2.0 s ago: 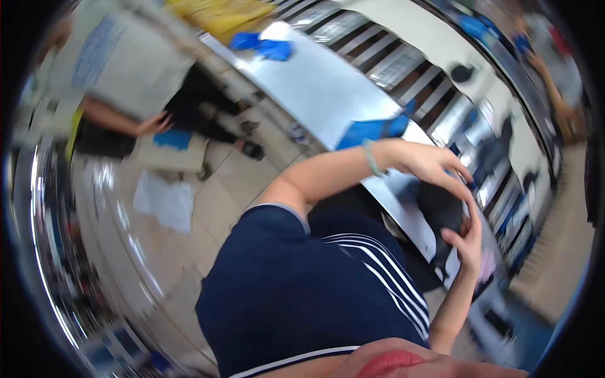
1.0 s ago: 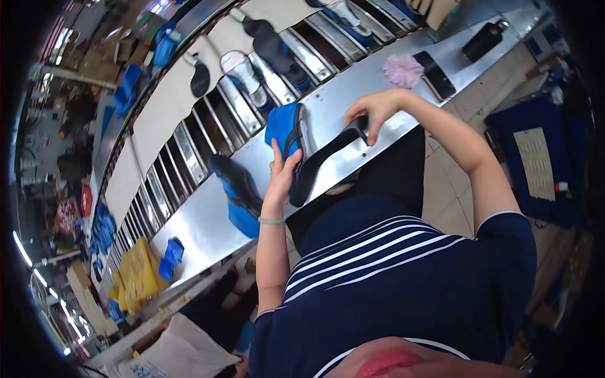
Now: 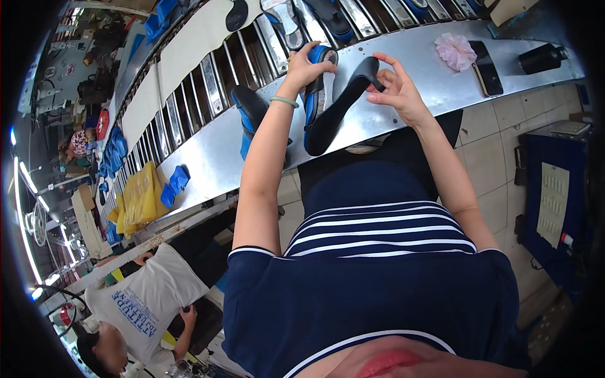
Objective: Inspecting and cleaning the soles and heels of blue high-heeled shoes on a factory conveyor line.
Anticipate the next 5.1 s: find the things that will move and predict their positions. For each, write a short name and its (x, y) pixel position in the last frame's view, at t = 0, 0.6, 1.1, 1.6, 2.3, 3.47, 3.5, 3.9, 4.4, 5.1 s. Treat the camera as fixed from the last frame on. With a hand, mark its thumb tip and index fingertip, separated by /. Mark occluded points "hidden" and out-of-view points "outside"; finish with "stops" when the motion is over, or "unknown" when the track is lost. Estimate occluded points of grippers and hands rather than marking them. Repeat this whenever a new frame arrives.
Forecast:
blue shoe last with black sandal upper: (319, 90) (309, 71) (298, 72) (298, 75) (296, 74) (303, 72) (304, 71) (308, 72) (324, 82) (323, 73)
black high-heeled sole: (340, 107) (334, 97) (317, 95) (312, 95) (312, 91) (320, 89) (320, 89) (327, 90) (342, 87) (345, 93)
left hand: (332, 69)/(317, 45) (316, 63)/(292, 35) (266, 65)/(292, 51) (267, 69)/(298, 57) (267, 72)/(302, 60) (272, 68)/(310, 58) (272, 68)/(309, 58) (297, 79)/(300, 51) (310, 81)/(305, 48) (326, 77)/(307, 47)
right hand: (369, 97)/(375, 55) (330, 88)/(333, 55) (310, 93)/(306, 56) (306, 90)/(302, 75) (317, 87)/(309, 71) (323, 83)/(318, 69) (322, 83)/(318, 69) (321, 80)/(322, 67) (330, 65)/(332, 54) (325, 63)/(327, 56)

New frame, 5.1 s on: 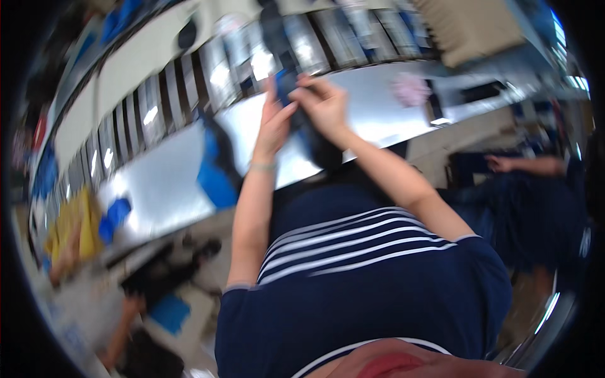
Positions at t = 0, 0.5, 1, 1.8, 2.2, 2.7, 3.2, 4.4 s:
blue shoe last with black sandal upper: (291, 104) (282, 114) (279, 119) (289, 129) (285, 128) (287, 128) (295, 125) (296, 119)
black high-heeled sole: (311, 126) (297, 133) (288, 130) (282, 141) (278, 139) (281, 140) (288, 135) (309, 125)
left hand: (296, 109)/(276, 75) (273, 108)/(258, 79) (265, 112)/(250, 87) (256, 124)/(252, 105) (253, 127)/(250, 110) (256, 125)/(252, 108) (265, 112)/(259, 95) (284, 102)/(278, 85)
right hand: (295, 94)/(297, 87) (278, 100)/(281, 85) (282, 102)/(273, 96) (289, 121)/(282, 104) (281, 117)/(278, 99) (281, 117)/(278, 102) (290, 109)/(283, 97) (311, 94)/(297, 91)

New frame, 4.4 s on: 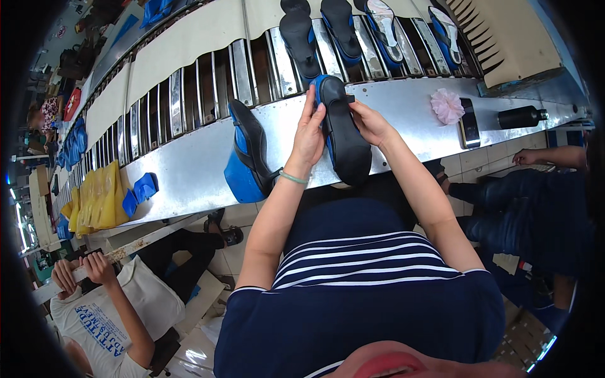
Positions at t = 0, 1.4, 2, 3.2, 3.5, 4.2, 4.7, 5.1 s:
black high-heeled sole: (343, 130) (327, 136) (331, 135) (336, 125) (332, 126) (323, 124) (325, 123) (328, 124)
left hand: (321, 105)/(316, 87) (301, 104)/(301, 91) (315, 112)/(305, 87) (317, 140)/(313, 115) (315, 137)/(313, 130) (309, 139)/(312, 139) (313, 138)/(315, 140) (323, 138)/(320, 138)
right hand: (348, 100)/(336, 94) (328, 97)/(319, 86) (336, 101)/(327, 82) (358, 134)/(356, 126) (349, 127)/(347, 129) (336, 136)/(339, 138) (339, 135)/(342, 139) (343, 133)/(345, 135)

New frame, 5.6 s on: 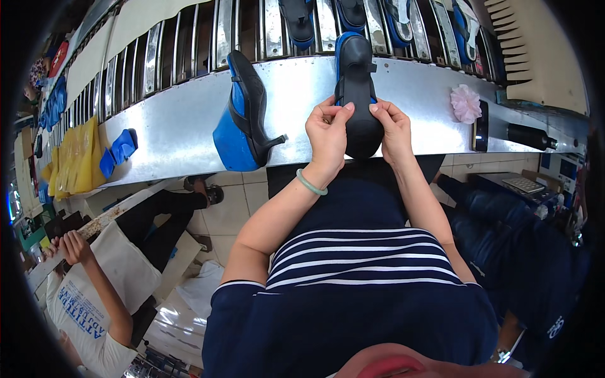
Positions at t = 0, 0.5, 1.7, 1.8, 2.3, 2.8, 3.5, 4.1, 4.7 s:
blue shoe last with black sandal upper: (350, 89) (349, 87) (347, 85) (349, 87) (353, 85) (362, 87) (361, 89) (359, 87) (372, 82)
black high-heeled sole: (358, 95) (357, 95) (332, 97) (336, 97) (343, 97) (360, 94) (360, 94) (371, 96) (387, 104)
left hand: (348, 105)/(342, 108) (349, 103)/(342, 112) (325, 111)/(317, 119) (327, 109)/(317, 110) (336, 101)/(330, 90) (359, 89)/(335, 64) (355, 74)/(346, 56) (357, 99)/(349, 75) (374, 121)/(367, 85)
right hand: (372, 106)/(372, 109) (365, 105)/(369, 112) (346, 112)/(356, 119) (349, 113)/(360, 111) (347, 96)/(358, 74) (367, 79)/(362, 69) (368, 73)/(364, 60) (387, 106)/(386, 104) (389, 106)/(393, 103)

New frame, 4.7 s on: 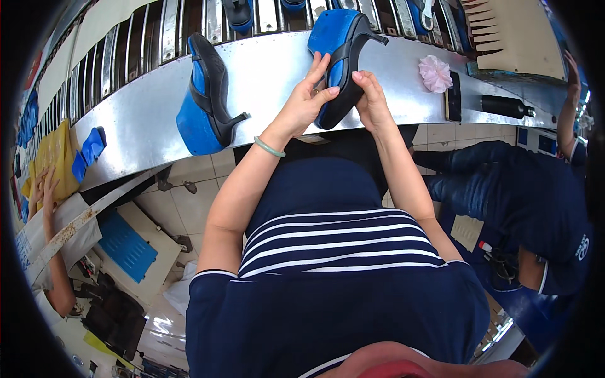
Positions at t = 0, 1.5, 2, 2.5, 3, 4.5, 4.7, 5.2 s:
blue shoe last with black sandal upper: (334, 52) (325, 57) (322, 52) (319, 51) (310, 48) (288, 57) (294, 54) (299, 52)
black high-heeled sole: (351, 73) (343, 77) (341, 73) (338, 71) (331, 67) (277, 75) (289, 74) (294, 69)
left hand: (338, 89)/(328, 56) (337, 86)/(320, 58) (331, 91)/(315, 60) (325, 93)/(312, 62) (319, 83)/(306, 62) (307, 92)/(290, 73) (317, 92)/(292, 71) (310, 83)/(302, 76)
right hand: (353, 74)/(357, 73) (340, 75)/(347, 71) (334, 79)/(345, 71) (332, 72)/(343, 72) (326, 66)/(336, 70) (313, 107)/(320, 82) (317, 104)/(326, 83) (319, 93)/(330, 76)

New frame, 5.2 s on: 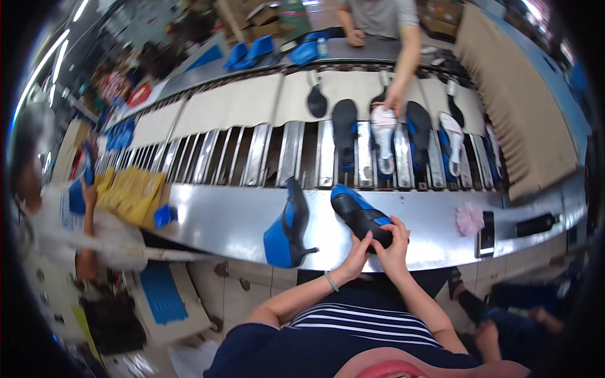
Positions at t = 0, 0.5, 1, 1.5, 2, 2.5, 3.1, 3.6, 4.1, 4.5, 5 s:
black high-heeled sole: (359, 220) (363, 217) (369, 227) (373, 226) stops
left hand: (368, 234)/(365, 225) (377, 249)/(362, 220) (359, 239)/(367, 207) (373, 231)/(388, 199) (375, 231)/(387, 201) (376, 233)/(386, 199) (387, 234)/(384, 199) (390, 233)/(386, 223) stops
right hand: (373, 242)/(384, 230) (378, 235)/(388, 225) (380, 235)/(387, 228) (380, 234)/(392, 212) (382, 230)/(392, 213) (385, 233)/(395, 211) (391, 233)/(394, 215) (397, 230)/(397, 213) stops

